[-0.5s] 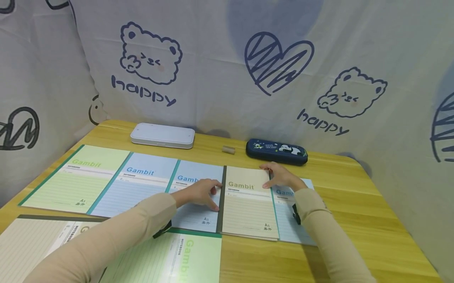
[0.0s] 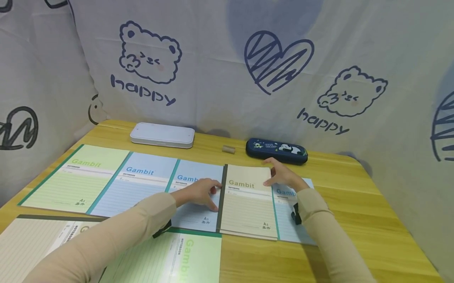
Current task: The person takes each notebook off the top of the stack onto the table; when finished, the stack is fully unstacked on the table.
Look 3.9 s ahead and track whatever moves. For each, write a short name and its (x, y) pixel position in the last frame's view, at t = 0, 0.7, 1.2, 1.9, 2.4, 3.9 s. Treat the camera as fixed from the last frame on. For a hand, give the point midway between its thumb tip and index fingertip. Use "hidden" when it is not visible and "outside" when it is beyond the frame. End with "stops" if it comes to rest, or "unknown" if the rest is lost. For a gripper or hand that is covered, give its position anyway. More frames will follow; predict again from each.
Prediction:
beige Gambit notebook: (248, 200) (249, 200) (251, 195) (258, 194) (271, 193) (327, 195)
right hand: (259, 172) (264, 175) (265, 176) (271, 177) (283, 175) (336, 177)

